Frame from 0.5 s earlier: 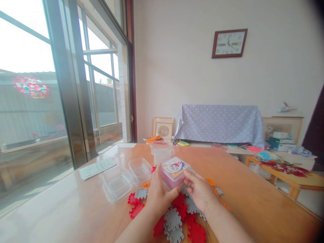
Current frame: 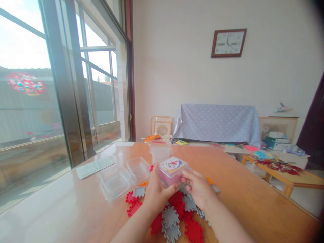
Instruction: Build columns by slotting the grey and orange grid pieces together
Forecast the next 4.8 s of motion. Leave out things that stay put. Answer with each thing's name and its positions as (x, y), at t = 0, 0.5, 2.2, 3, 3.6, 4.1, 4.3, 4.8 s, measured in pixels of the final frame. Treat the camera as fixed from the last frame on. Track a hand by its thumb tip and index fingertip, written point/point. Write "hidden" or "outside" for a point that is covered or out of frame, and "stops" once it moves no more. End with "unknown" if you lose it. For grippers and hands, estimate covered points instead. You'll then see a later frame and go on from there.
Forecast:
clear plastic box with cartoon sticker lid: (173, 171) (174, 171) (173, 169) (169, 167) (172, 161) (168, 165) (170, 166) (196, 161)
right hand: (183, 171)/(183, 172) (183, 172)/(184, 172) (194, 164)/(195, 163) (197, 170)/(194, 167) (201, 162)/(193, 158) (185, 175)/(184, 166) (184, 177)/(181, 168) (206, 168)/(204, 166)

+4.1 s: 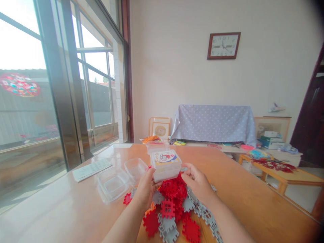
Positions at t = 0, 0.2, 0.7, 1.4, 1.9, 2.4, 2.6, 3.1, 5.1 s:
clear plastic box with cartoon sticker lid: (166, 165) (167, 167) (193, 162) (214, 165) stops
pile of red, grey and orange grid pieces: (171, 202) (171, 202) (171, 202) (171, 202) (174, 195) (175, 198) (173, 197) (163, 195) (146, 183)
left hand: (154, 168)/(159, 166) (154, 168)/(161, 168) (160, 168)/(160, 169) (166, 174)/(163, 171) (171, 195)/(172, 180) (159, 183)/(163, 179) (159, 179)/(160, 178) (170, 192)/(164, 175) (175, 202)/(171, 192)
right hand: (183, 175)/(182, 166) (181, 177)/(179, 169) (203, 168)/(201, 166) (212, 170)/(213, 166) (180, 187)/(179, 173) (200, 176)/(199, 169) (203, 173)/(203, 175) (186, 177)/(186, 168) (164, 166)/(168, 164)

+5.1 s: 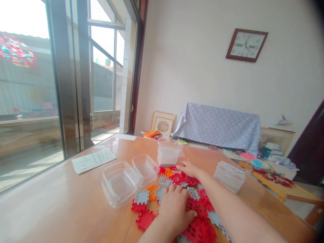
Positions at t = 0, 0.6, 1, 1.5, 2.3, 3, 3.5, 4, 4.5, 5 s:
pile of red, grey and orange grid pieces: (182, 200) (185, 202) (190, 208) (192, 208) (190, 206) (189, 209) (194, 215) (194, 212) stops
left hand: (198, 216)/(190, 202) (198, 213)/(190, 198) (187, 201)/(183, 193) (182, 192)/(182, 189) (211, 229)/(205, 206) (189, 203)/(188, 183) (194, 208)/(197, 187) (211, 235)/(210, 210) (210, 231)/(209, 209) (208, 230)/(202, 193)
right hand: (177, 168)/(179, 166) (182, 176)/(180, 175) (193, 180)/(188, 177) (201, 165)/(199, 167) (195, 175)/(194, 176) (191, 176)/(191, 173) (230, 170)/(226, 173) unknown

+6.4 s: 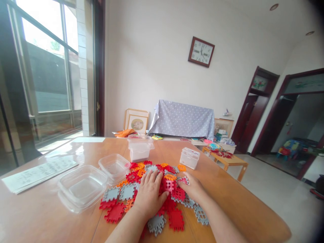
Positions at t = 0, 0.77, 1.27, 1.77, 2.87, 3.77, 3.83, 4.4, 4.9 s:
pile of red, grey and orange grid pieces: (156, 192) (150, 193) (152, 194) (152, 195) (149, 192) stops
left hand: (166, 193)/(163, 173) (159, 187)/(155, 166) (151, 179)/(148, 163) (166, 186)/(160, 170) (163, 183)/(158, 173) (164, 185)/(161, 175) (164, 185)/(161, 176) (167, 189)/(164, 176) (159, 181)/(159, 179)
right hand: (179, 182)/(182, 172) (167, 161)/(168, 159) (172, 156)/(169, 158) (189, 208)/(191, 181) (178, 190)/(176, 179) (180, 183)/(175, 173) (179, 185)/(174, 174) (176, 168)/(177, 172) (167, 161)/(164, 158)

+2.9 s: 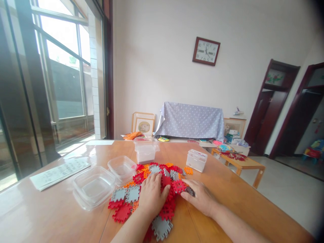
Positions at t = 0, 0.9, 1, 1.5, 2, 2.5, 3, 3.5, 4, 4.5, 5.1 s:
pile of red, grey and orange grid pieces: (154, 194) (153, 193) (153, 194) (153, 194) (152, 194) (153, 194) (156, 193) (158, 194) (164, 193) stops
left hand: (167, 185)/(163, 175) (168, 187)/(165, 177) (169, 187)/(166, 178) (171, 191)/(169, 178) (163, 183)/(163, 181) (159, 180)/(161, 177) (161, 182)/(155, 180) (157, 175)/(159, 172) (161, 188)/(158, 184) (180, 213)/(173, 185) (163, 198)/(167, 190)
right hand: (183, 193)/(181, 181) (186, 186)/(181, 176) (184, 187)/(180, 176) (182, 170)/(182, 174) (171, 163)/(168, 160) (195, 193)/(199, 187) (187, 183)/(186, 183) (161, 193)/(159, 176) (177, 183)/(176, 178) (178, 168)/(178, 162) (183, 207)/(176, 177)

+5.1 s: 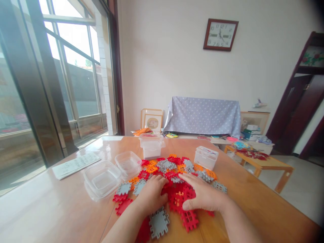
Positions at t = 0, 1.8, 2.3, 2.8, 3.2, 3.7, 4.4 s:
pile of red, grey and orange grid pieces: (167, 189) (163, 182) (164, 183) (165, 182) (164, 184) (164, 187) (164, 187)
left hand: (165, 196)/(170, 189) (154, 184)/(157, 175) (153, 182)/(155, 178) (171, 192)/(168, 175) (168, 188)/(166, 176) (163, 186)/(157, 164) (170, 189)/(169, 175)
right hand: (186, 208)/(180, 175) (147, 167)/(149, 171) (165, 152)/(166, 160) (168, 158)/(171, 157) (171, 159)/(171, 159) (170, 151)/(168, 155) (178, 165)/(179, 165)

